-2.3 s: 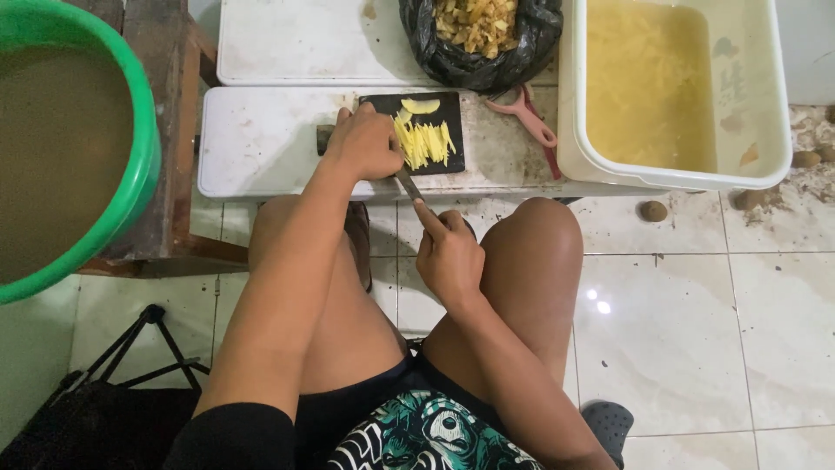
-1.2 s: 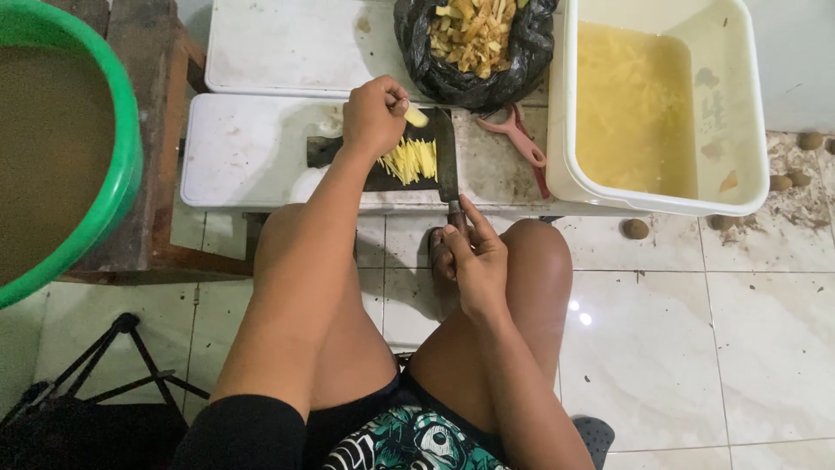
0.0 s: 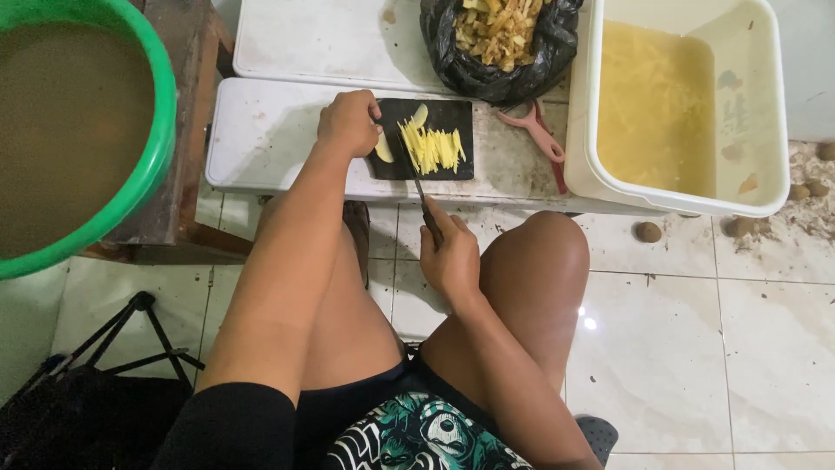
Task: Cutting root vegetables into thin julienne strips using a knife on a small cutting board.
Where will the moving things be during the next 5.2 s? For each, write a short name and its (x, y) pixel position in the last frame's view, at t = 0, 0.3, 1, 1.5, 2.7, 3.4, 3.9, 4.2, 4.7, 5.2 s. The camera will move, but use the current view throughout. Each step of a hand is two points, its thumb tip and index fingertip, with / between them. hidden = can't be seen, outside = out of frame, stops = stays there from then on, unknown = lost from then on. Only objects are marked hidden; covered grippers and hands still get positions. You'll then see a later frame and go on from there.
kitchen knife with wooden handle: (419, 185) (407, 186) (402, 183) (405, 185) (414, 185) (402, 183) (398, 182) (401, 185) (400, 184) (420, 194)
left hand: (376, 127)/(374, 120) (370, 138)/(374, 143) stops
right hand: (428, 229)/(429, 199) (416, 224)/(414, 192) (410, 220)/(409, 187) (416, 238)/(415, 203) (422, 223)/(421, 190) (408, 221)/(407, 189) (405, 219)/(404, 188) (411, 229)/(408, 198) (408, 221)/(406, 190) (431, 242)/(429, 214)

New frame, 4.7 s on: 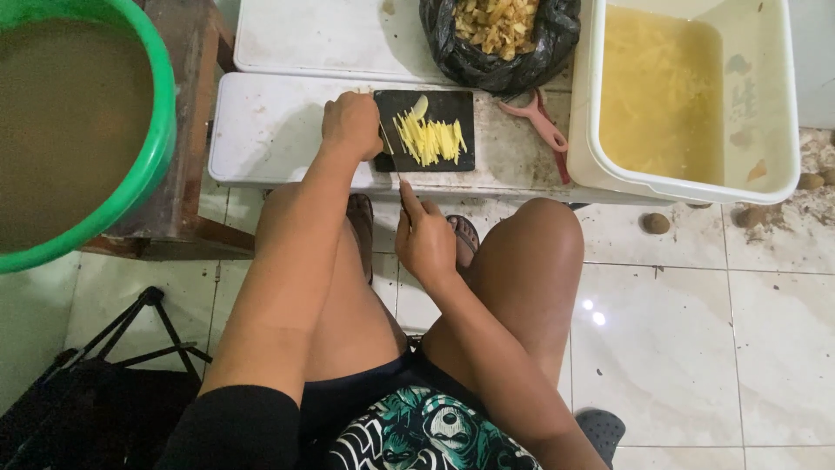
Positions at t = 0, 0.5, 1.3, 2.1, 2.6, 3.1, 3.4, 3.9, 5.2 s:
kitchen knife with wooden handle: (398, 175) (418, 185) (395, 175) (407, 181) (393, 175) stops
left hand: (368, 133)/(370, 136) (369, 135)/(371, 138) (365, 136)/(367, 143) (368, 137)/(368, 142) (365, 137)/(366, 141) (366, 137)/(366, 138) (371, 140)/(365, 136) (364, 139)/(360, 139) (350, 134)/(349, 130)
right hand: (407, 212)/(404, 181) (430, 234)/(427, 205) (405, 219)/(401, 185) (414, 221)/(414, 194) (403, 219)/(400, 187) stops

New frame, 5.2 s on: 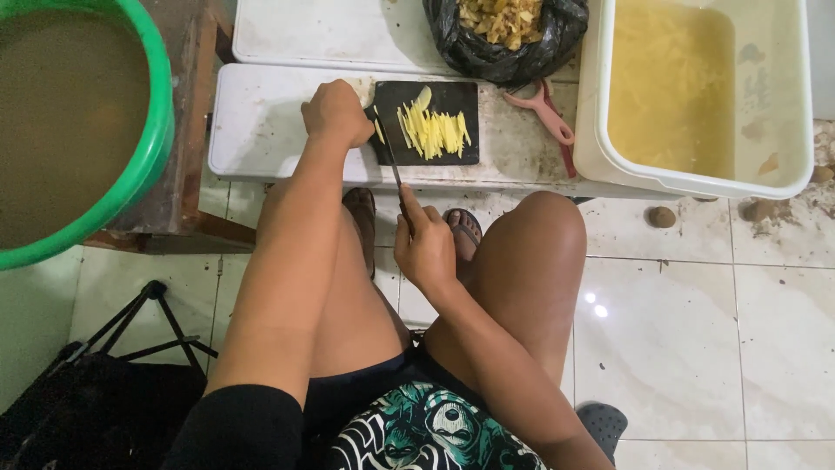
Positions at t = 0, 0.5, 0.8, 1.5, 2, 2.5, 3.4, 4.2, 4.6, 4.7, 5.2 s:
kitchen knife with wooden handle: (397, 175) (394, 173) (395, 176) (410, 188) (406, 181) (426, 176) (486, 140) (470, 114) (474, 108) (474, 110) (431, 159)
small pale potato slice: (423, 98) (423, 98) (423, 98) (423, 98) (423, 98) (423, 98) (422, 97) (413, 72) (409, 60) (411, 56) (379, 82)
left hand: (353, 127)/(351, 123) (362, 128)/(353, 122) (364, 127)/(357, 122) (363, 122)/(364, 124) (357, 107)/(365, 106) (396, 125)/(392, 141) (409, 95)/(418, 103) (409, 81)/(416, 91) (423, 70)/(411, 55) (419, 64)/(409, 53) (370, 77)/(369, 72)
right hand: (405, 221)/(406, 184) (403, 221)/(403, 184) (403, 221)/(402, 184) (421, 233)/(420, 201) (421, 226)/(416, 196) (442, 223)/(428, 193) (502, 157)/(495, 139) (496, 131)/(486, 113) (495, 127)/(485, 109) (497, 131)/(489, 102) (443, 194)/(446, 168)

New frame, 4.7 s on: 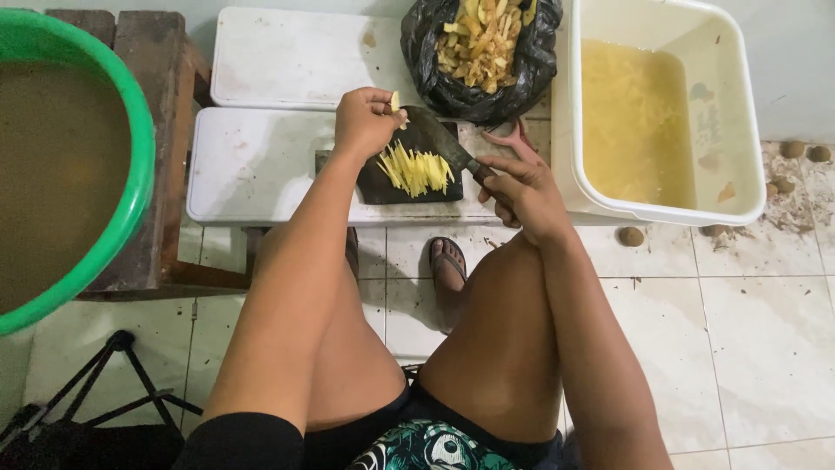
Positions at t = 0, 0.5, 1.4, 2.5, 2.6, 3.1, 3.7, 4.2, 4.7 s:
kitchen knife with wooden handle: (463, 158) (423, 204) (416, 209) (404, 209) (404, 210) (404, 211) (406, 216) (404, 213) (400, 209)
small pale potato slice: (395, 102) (363, 126) (380, 163) (386, 175) (386, 175) (386, 174) (386, 172) (386, 175) hidden
left hand: (405, 111)/(394, 100) (356, 122)/(354, 117) (368, 164)/(367, 157) (374, 173)/(376, 180) (374, 175)/(375, 181) (374, 176)/(380, 179) (371, 175)/(378, 179) stops
right hand: (487, 177)/(476, 150) (436, 238)/(437, 211) (422, 241)/(426, 216) (410, 249)/(413, 217) (409, 250)/(412, 218) (411, 253)/(412, 223) (414, 254)/(413, 226) (411, 251)/(411, 222) (407, 247)/(406, 218)

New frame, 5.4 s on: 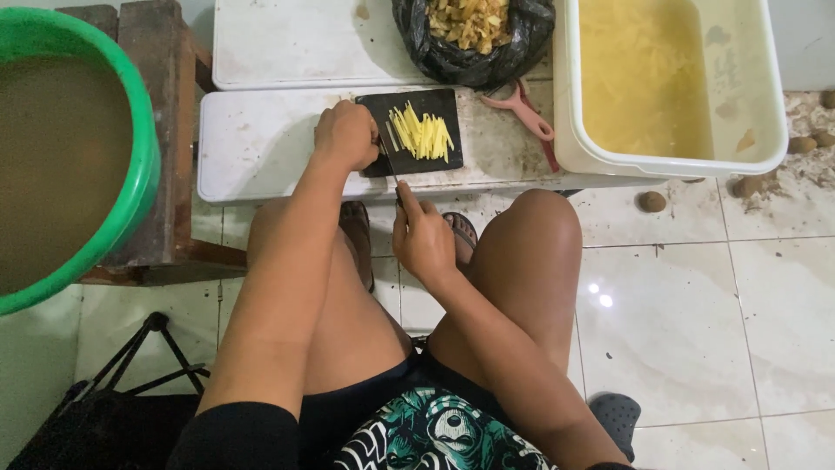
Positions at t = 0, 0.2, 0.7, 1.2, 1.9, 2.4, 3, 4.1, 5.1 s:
kitchen knife with wooden handle: (394, 175) (401, 187) (409, 195) (396, 176) (396, 179) (400, 186) (409, 190) (393, 180) (411, 190)
left hand: (370, 147)/(369, 145) (370, 144)/(370, 148) (371, 145)/(371, 152) (370, 148)/(368, 151) (363, 143)/(363, 147) (366, 141)/(367, 146) (367, 140)/(368, 146) (364, 132)/(366, 142) (342, 154)/(347, 118)
right hand: (403, 211)/(401, 183) (412, 227)/(409, 200) (425, 239)/(419, 214) (406, 208)/(403, 178) (407, 214)/(403, 187) (412, 223)/(408, 193) (421, 226)/(417, 200) (405, 220)/(402, 191) (427, 225)/(426, 201)

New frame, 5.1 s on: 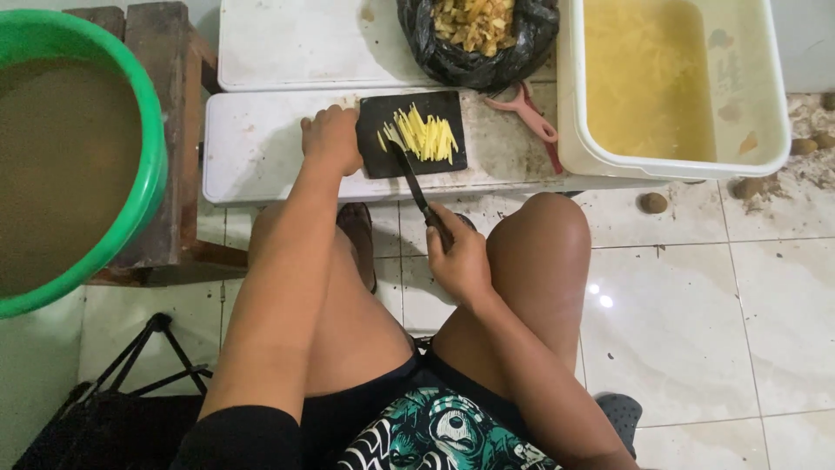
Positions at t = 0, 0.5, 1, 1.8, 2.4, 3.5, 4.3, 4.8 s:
kitchen knife with wooden handle: (417, 193) (434, 229) (450, 218) (649, 104) (765, 79) (447, 137) stops
small black cutting board: (407, 134) (405, 143) (399, 126) (591, 56) (580, 35) (414, 137) (423, 125) (423, 125)
pile of julienned potato strips: (424, 136) (422, 143) (423, 119) (620, 56) (680, 66) (680, 66) (675, 44) (658, 45)
left hand: (348, 157)/(352, 121) (362, 176)/(344, 136) (351, 158)/(333, 121) (536, 85)/(532, 25) (513, 74)/(517, 19) (355, 154)/(364, 121) (445, 190)/(446, 174) (439, 187)/(434, 177)
right hand: (433, 228)/(432, 204) (461, 268)/(453, 251) (471, 263)/(471, 237) (666, 147)/(676, 118) (764, 121)/(781, 98) (484, 159)/(478, 133) (621, 98)/(657, 47) (681, 31)/(694, 4)

